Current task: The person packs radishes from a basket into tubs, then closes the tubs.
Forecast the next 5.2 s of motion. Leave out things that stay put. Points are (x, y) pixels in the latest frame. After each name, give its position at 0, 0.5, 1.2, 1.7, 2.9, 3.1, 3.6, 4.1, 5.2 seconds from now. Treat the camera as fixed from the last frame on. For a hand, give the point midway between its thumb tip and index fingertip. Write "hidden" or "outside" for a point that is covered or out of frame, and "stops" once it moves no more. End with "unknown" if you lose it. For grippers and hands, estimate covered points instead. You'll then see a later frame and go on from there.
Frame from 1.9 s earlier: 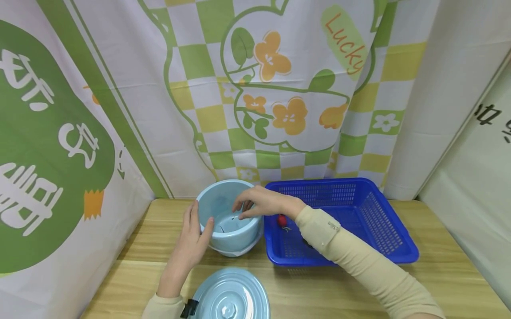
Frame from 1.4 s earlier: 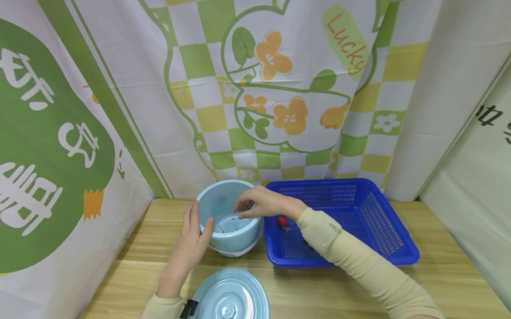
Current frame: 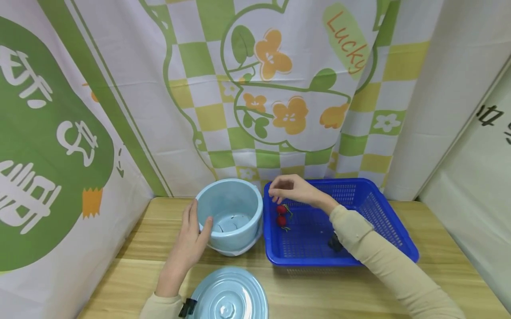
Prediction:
small red radish: (282, 221) (282, 221) (282, 221) (282, 221) (280, 223) (280, 223) (281, 222) (280, 221) (270, 200)
right hand: (273, 193) (282, 205) (285, 215) (285, 220) (284, 223) (283, 223) (283, 223) (283, 222) (272, 202)

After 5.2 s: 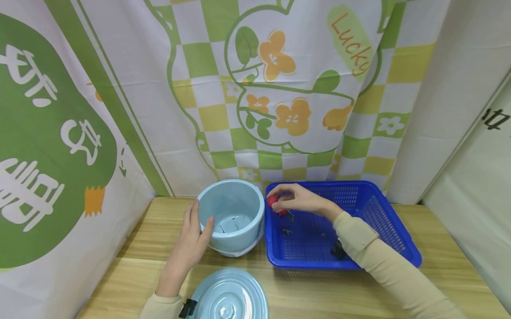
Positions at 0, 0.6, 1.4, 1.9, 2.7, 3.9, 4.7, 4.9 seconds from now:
small red radish: (272, 201) (264, 197) (248, 196) (239, 206) (239, 210) (239, 212) hidden hidden
right hand: (274, 203) (266, 199) (250, 198) (242, 207) (242, 212) (242, 215) stops

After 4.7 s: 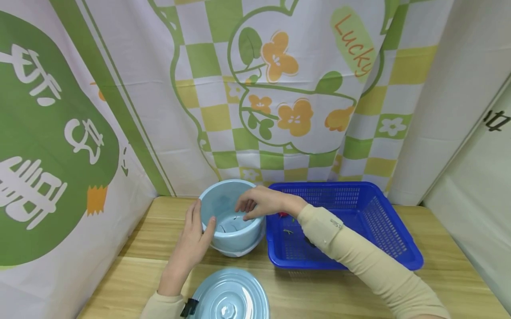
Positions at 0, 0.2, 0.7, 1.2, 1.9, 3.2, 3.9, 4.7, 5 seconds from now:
right hand: (244, 215) (244, 215) (243, 214) (252, 199) (284, 198) (287, 213) (286, 218) stops

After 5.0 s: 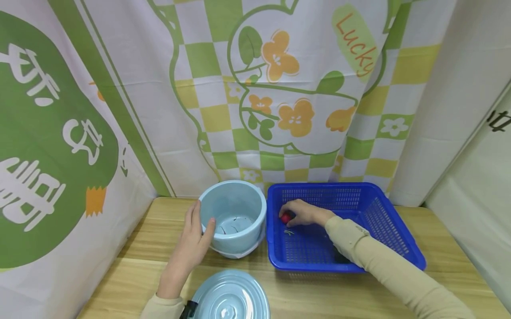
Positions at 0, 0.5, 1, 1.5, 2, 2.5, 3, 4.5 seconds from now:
small red radish: (286, 218) (286, 218) (281, 206) (273, 197) (267, 192) (255, 192) (246, 198) (240, 211)
right hand: (287, 220) (287, 220) (282, 211) (274, 200) (267, 194) (258, 194) (247, 201) (241, 214)

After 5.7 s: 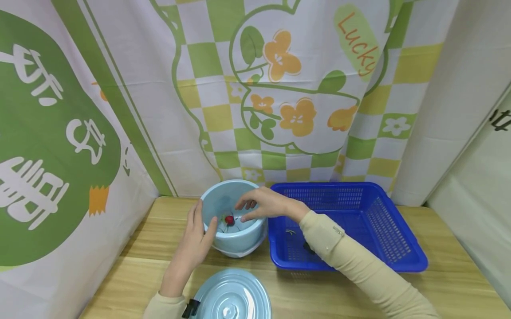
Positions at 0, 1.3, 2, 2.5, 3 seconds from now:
right hand: (242, 215) (264, 218) (258, 265) (250, 298) unknown

